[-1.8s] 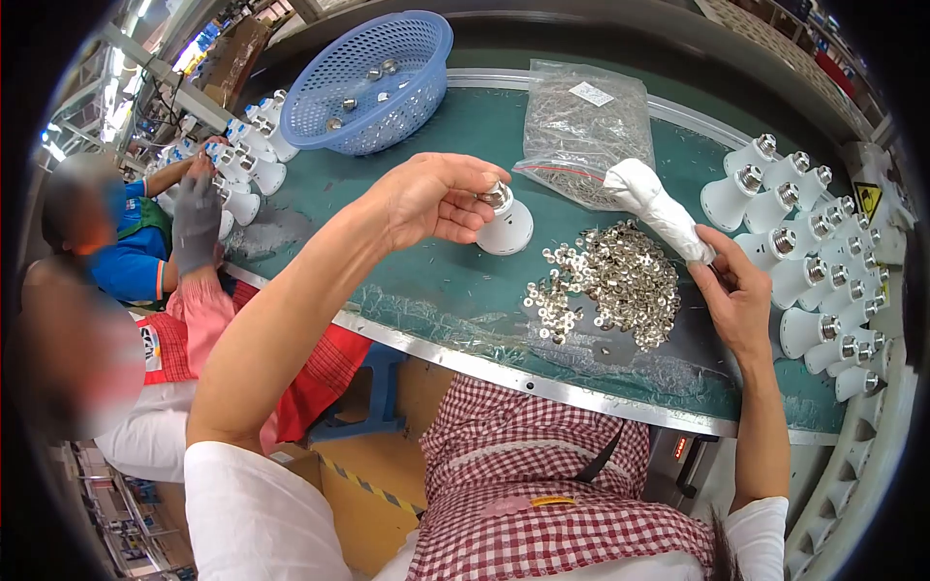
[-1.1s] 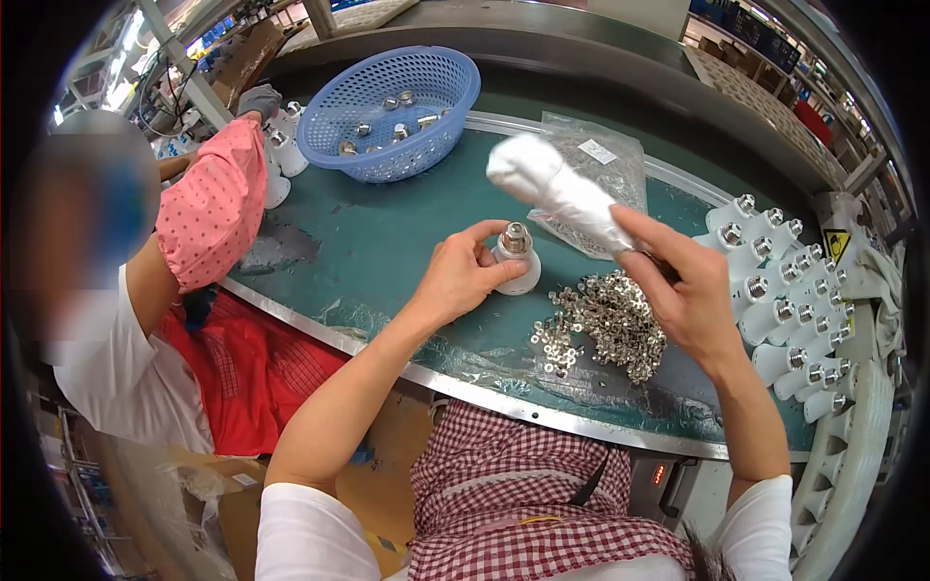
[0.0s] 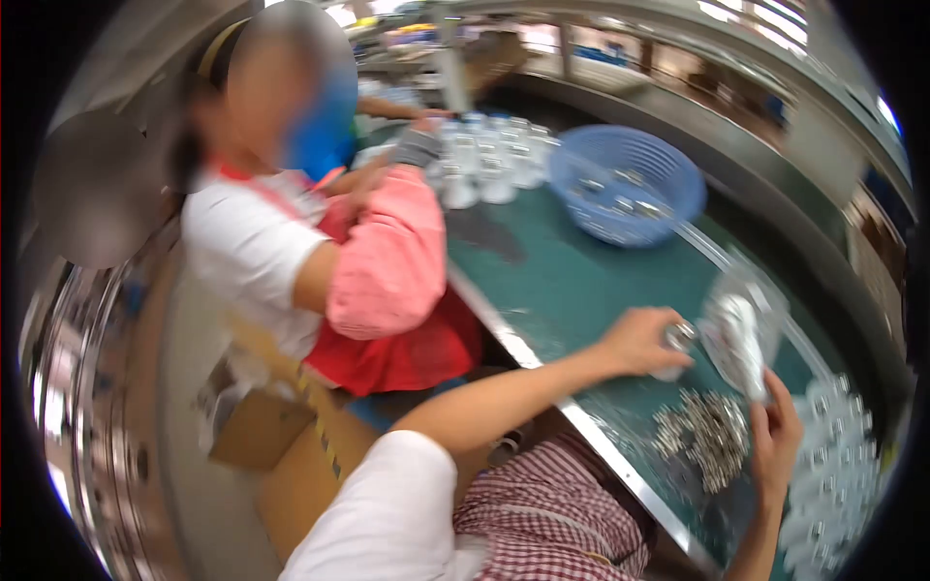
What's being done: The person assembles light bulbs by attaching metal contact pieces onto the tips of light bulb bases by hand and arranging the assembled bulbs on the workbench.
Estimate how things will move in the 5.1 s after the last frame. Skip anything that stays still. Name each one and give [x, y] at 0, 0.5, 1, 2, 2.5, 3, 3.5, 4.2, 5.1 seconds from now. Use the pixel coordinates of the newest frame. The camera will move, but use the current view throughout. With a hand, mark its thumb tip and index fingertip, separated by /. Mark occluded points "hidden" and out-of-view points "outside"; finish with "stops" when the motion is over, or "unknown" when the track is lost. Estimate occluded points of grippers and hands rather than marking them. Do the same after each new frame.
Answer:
white cloth-wrapped mallet: [743, 341] [739, 345] [733, 335] [763, 572] [766, 542] [758, 537] [741, 492] hidden hidden
blue plastic basket: [626, 184] [626, 184] [626, 184] [626, 184] [626, 184] [626, 184] [626, 184] [660, 187] [656, 183]
white light bulb: [673, 350] [675, 350] [675, 352] [781, 500] [789, 500] [789, 500] hidden hidden hidden
left hand: [685, 356]/[679, 326] [692, 322]/[693, 328] [683, 356]/[681, 328] [778, 514]/[796, 489] [699, 459]/[718, 445] [613, 383]/[623, 370] [620, 393]/[630, 373] stops
right hand: [757, 408]/[766, 375] [754, 404]/[764, 373] [748, 391]/[755, 358] outside [756, 574]/[780, 557] [767, 562]/[797, 532] [684, 326]/[685, 284] [667, 255]/[675, 246] [660, 241]/[668, 236]

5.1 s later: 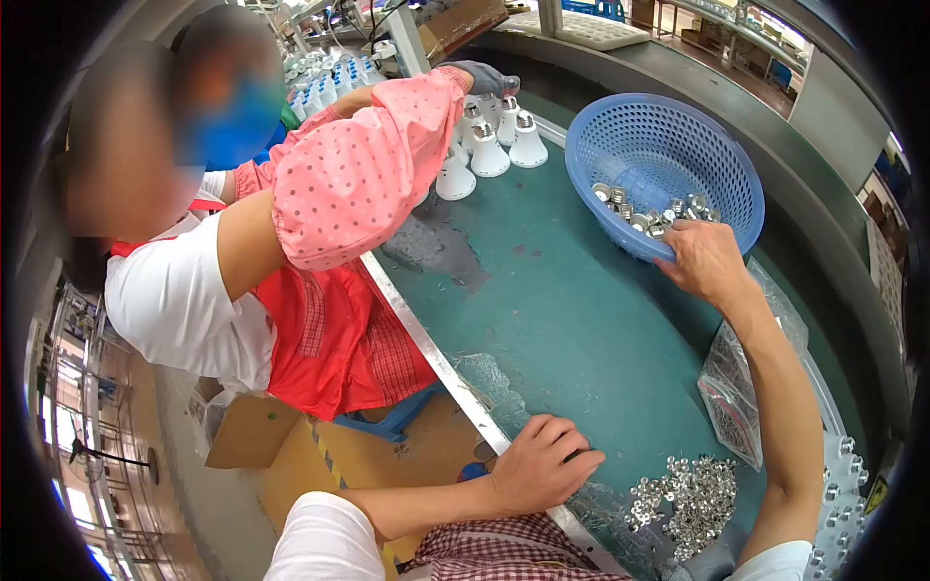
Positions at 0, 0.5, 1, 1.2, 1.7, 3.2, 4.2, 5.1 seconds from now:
blue plastic basket: [664, 177] [696, 187] [704, 184] [679, 160] [570, 128] [558, 121] stops
white light bulb: [527, 141] [527, 141] [527, 141] [527, 141] [527, 141] [527, 141] [527, 141] [692, 336]
white light bulb: hidden hidden [621, 285] [621, 285] [621, 285] [621, 285] [621, 285] [656, 323]
white light bulb: hidden hidden hidden [574, 195] [574, 195] [574, 195] [579, 213] [623, 276]
white light bulb: hidden hidden hidden hidden [530, 194] [530, 194] [538, 195] [571, 267]
white light bulb: hidden hidden hidden hidden hidden [474, 181] [481, 199] [519, 255]
white light bulb: hidden hidden hidden [591, 240] [591, 240] [591, 240] [586, 266] [600, 331]
white light bulb: hidden hidden hidden hidden [486, 181] [486, 181] [522, 219] [538, 300]
white light bulb: hidden hidden hidden hidden hidden hidden [453, 235] [481, 292]
white light bulb: [405, 184] [405, 184] [405, 184] [405, 184] [405, 184] [405, 184] [474, 280] [483, 350]
white light bulb: [453, 174] [453, 174] [453, 174] [453, 174] [453, 174] [453, 174] [532, 284] [550, 364]
white light bulb: [488, 151] [488, 151] [488, 151] [488, 151] [488, 151] [488, 151] [579, 328] [599, 398]
left hand: [587, 467]/[601, 454] [589, 468]/[598, 457] [588, 466]/[597, 456] [589, 466]/[599, 455] [587, 461]/[597, 449] [438, 219]/[460, 207] [422, 193]/[444, 189] [464, 207]/[507, 219]
right hand: [665, 263]/[676, 256] [698, 273]/[709, 263] [708, 263]/[714, 246] [682, 226]/[686, 212] [579, 174]/[569, 153] [613, 176]/[602, 179] [568, 171]/[559, 185] [571, 214]/[569, 247]

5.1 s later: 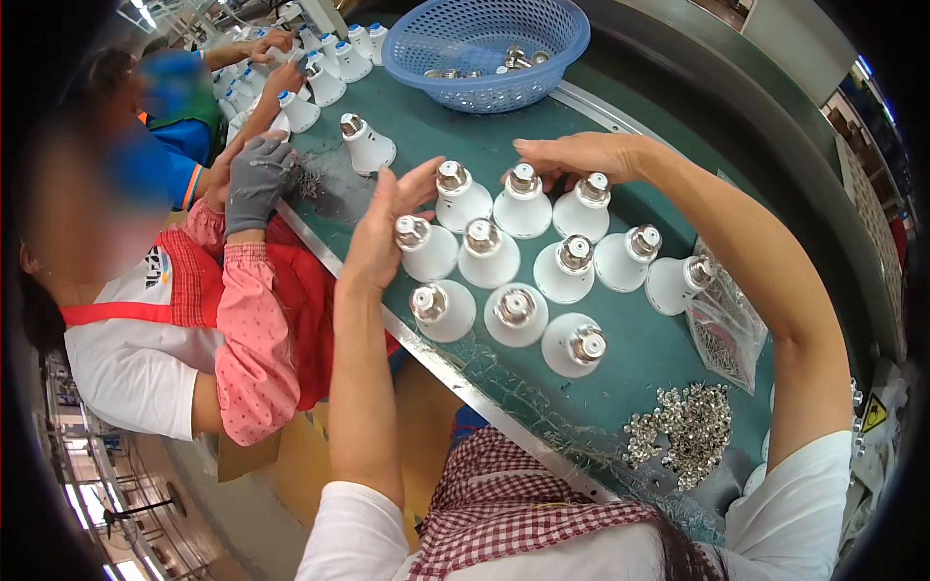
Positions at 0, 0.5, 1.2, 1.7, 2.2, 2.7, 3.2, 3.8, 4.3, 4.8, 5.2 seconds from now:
white light bulb: [676, 283] [701, 314] [703, 305] stops
white light bulb: [628, 259] [655, 292] stops
white light bulb: [583, 208] [617, 237] [624, 229] stops
white light bulb: [522, 202] [557, 227] stops
white light bulb: [461, 199] [496, 211] stops
white light bulb: [565, 270] [596, 304] stops
white light bulb: [488, 253] [529, 291] [537, 286] stops
white light bulb: [426, 248] [468, 269] stops
white light bulb: [442, 309] [465, 334] stops
white light bulb: [516, 314] [529, 356] stops
white light bulb: [575, 344] [599, 376] stops
white light bulb: [366, 145] [366, 145] [399, 142] [424, 221] [415, 215] [416, 235] stops
small metal pin: hidden hidden hidden hidden [756, 342] [735, 349] [685, 498] [695, 488] [724, 490] [722, 486] [715, 467]
left hand: [386, 162]/[440, 162] [420, 200]/[451, 178] [415, 137]/[389, 124] [442, 227]/[428, 197] [432, 212]/[416, 192] [419, 239]/[399, 203] [670, 501]/[682, 481] [687, 497]/[692, 488] [830, 316]/[813, 289] [709, 496]/[719, 488] [704, 474]/[710, 470]
right hand: [513, 146]/[517, 180] [554, 171]/[560, 196] [798, 306]/[790, 299] [737, 352]/[742, 333] [761, 346]/[766, 345] [742, 353]/[747, 341] [687, 500]/[697, 497] [696, 491]/[700, 491] [746, 481]/[739, 485] [726, 483]/[719, 484] [713, 472]/[722, 466]

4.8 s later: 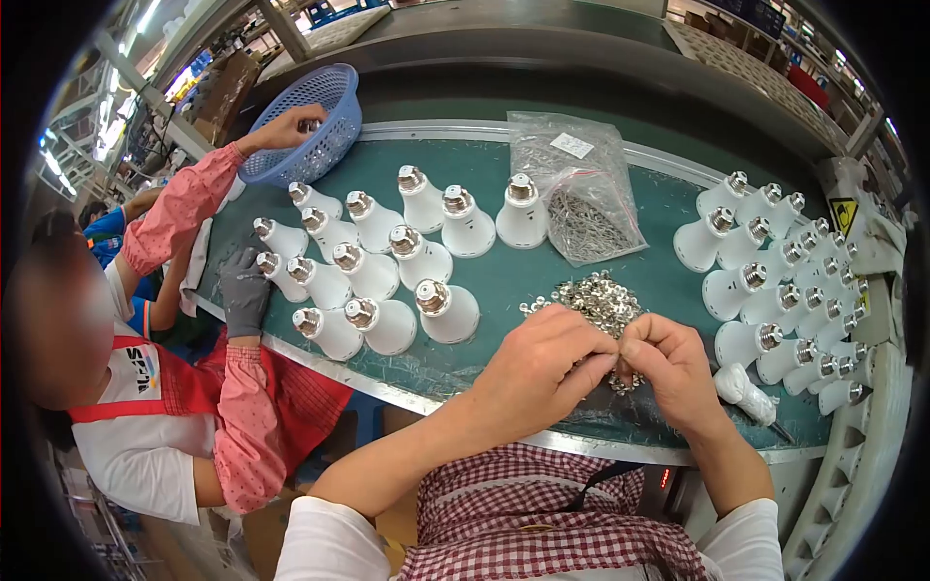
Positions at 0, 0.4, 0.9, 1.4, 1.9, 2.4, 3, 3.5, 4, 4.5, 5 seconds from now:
small metal pin: [619, 349] [595, 334] [602, 337] [606, 352] [621, 336] hidden hidden [611, 274] [546, 199] [519, 200] [520, 201]
left hand: [607, 366]/[608, 349] [584, 346]/[583, 337] [581, 353]/[581, 344] [584, 355]/[587, 344] [613, 357]/[611, 332] [615, 361]/[611, 336] [612, 345]/[605, 329] [564, 283]/[518, 225] [535, 226]/[486, 176] [521, 248]/[476, 201] [526, 233]/[491, 188]
right hand: [623, 343]/[620, 351] [605, 343]/[608, 330] [605, 347]/[606, 336] [608, 357]/[608, 353] [623, 340]/[621, 348] [639, 320]/[643, 326] [640, 318]/[641, 325] [610, 272]/[615, 279] [555, 204]/[573, 212] [523, 198]/[540, 204] [526, 194]/[555, 194]

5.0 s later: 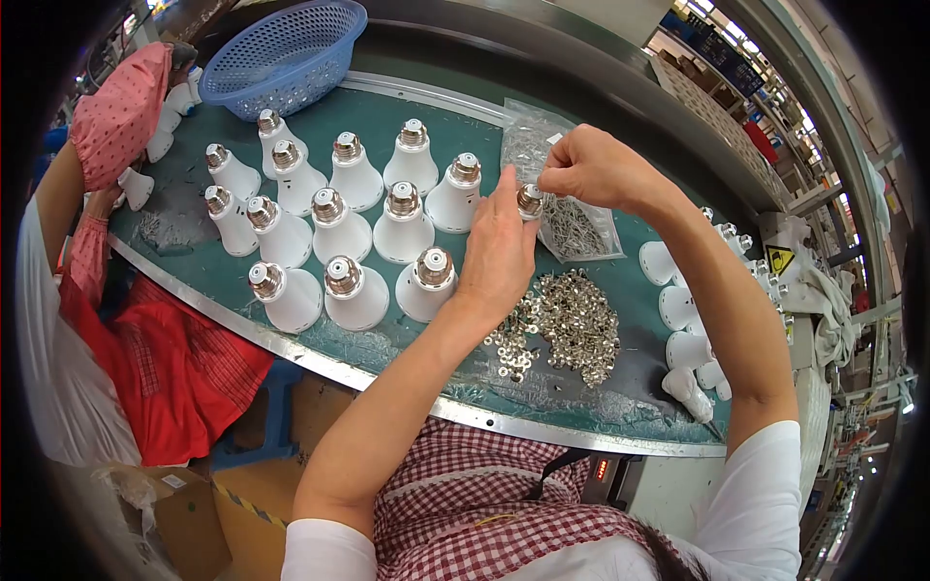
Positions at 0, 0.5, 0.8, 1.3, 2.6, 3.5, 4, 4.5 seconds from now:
white cloth-wrapped mallet: [689, 395] [689, 395] [689, 395] [689, 395] [643, 293] stops
white light bulb: [526, 209] [527, 209] [518, 205] [525, 230] [517, 229] stops
small metal contact disc: hidden hidden hidden hidden hidden [541, 165] [551, 179] [552, 197]
left hand: [531, 220]/[506, 167] [531, 222]/[512, 170] [535, 184]/[520, 169] [543, 184]/[550, 190] [535, 314]/[530, 306] [544, 167]/[532, 166] [545, 185]/[539, 179] [542, 198]/[548, 187]
right hand: [547, 183]/[569, 189] [546, 184]/[558, 183] [609, 203]/[611, 203] [664, 322]/[663, 318] [663, 332]/[667, 305] [658, 327]/[677, 294] [656, 330]/[674, 298] [655, 333]/[672, 301]

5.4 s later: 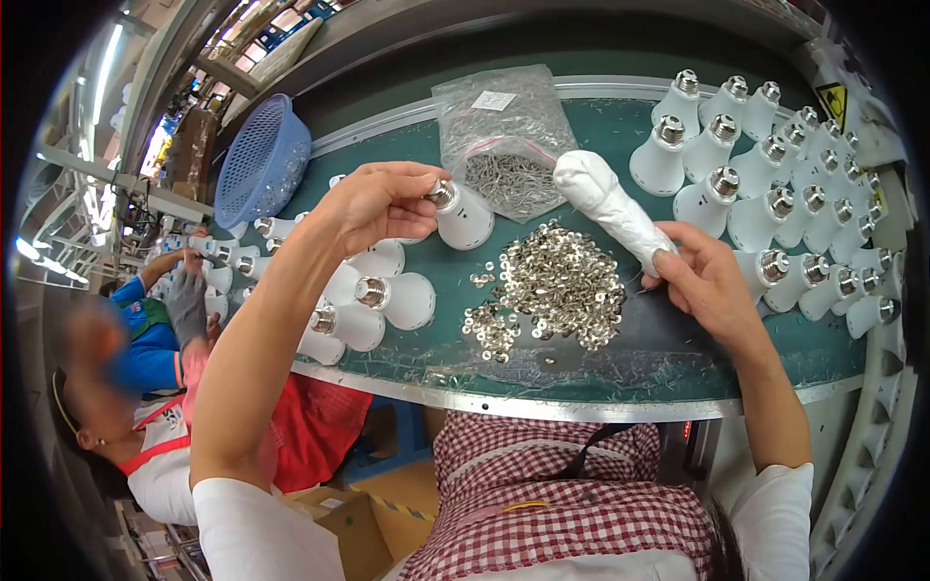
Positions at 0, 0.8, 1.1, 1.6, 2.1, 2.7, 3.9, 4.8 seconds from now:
white cloth-wrapped mallet: [616, 212] [430, 147] [498, 131] [671, 279] [707, 300] [736, 321] [650, 219] [633, 215]
white light bulb: [461, 214] [430, 221] [430, 221] [576, 109] [642, 116] [843, 192] hidden hidden
left hand: [429, 175]/[445, 178] [326, 204]/[331, 173] [396, 196]/[391, 162] [545, 101]/[540, 65] [621, 96]/[601, 33] [813, 137]/[807, 108] [490, 325]/[485, 285] [569, 339]/[548, 266]
right hand: [653, 259]/[644, 232] [513, 206]/[469, 158] [569, 208]/[537, 149] [702, 339]/[701, 288] [726, 359]/[732, 313] [742, 380]/[751, 332] [685, 281]/[682, 235] [609, 266]/[607, 253]

